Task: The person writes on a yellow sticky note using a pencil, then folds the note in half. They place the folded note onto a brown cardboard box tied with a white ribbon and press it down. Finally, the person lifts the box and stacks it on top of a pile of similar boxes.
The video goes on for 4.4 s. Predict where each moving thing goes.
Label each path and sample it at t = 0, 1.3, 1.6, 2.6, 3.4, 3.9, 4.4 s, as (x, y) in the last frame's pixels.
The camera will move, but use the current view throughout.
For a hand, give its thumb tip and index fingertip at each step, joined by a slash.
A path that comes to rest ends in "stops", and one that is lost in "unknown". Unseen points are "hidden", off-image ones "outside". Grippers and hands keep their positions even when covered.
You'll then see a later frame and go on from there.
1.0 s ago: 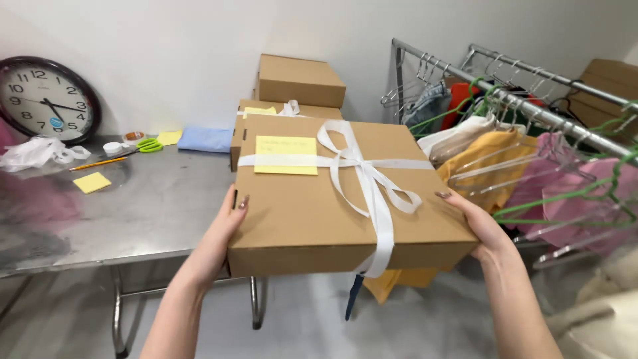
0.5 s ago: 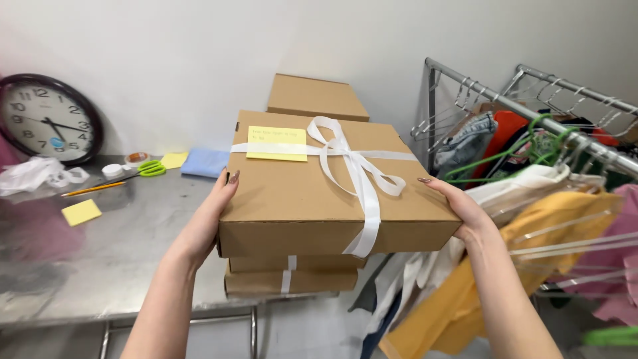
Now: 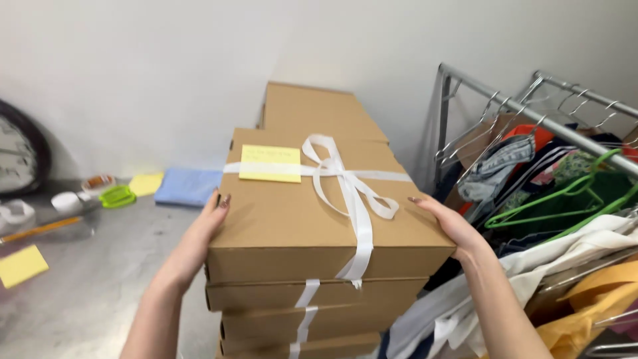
left hand: (232, 193)/(219, 188) (259, 225)/(250, 204) (270, 237)/(251, 220) outside unknown
right hand: (414, 197)/(411, 192) (383, 224)/(386, 200) (386, 233)/(386, 209) outside unknown

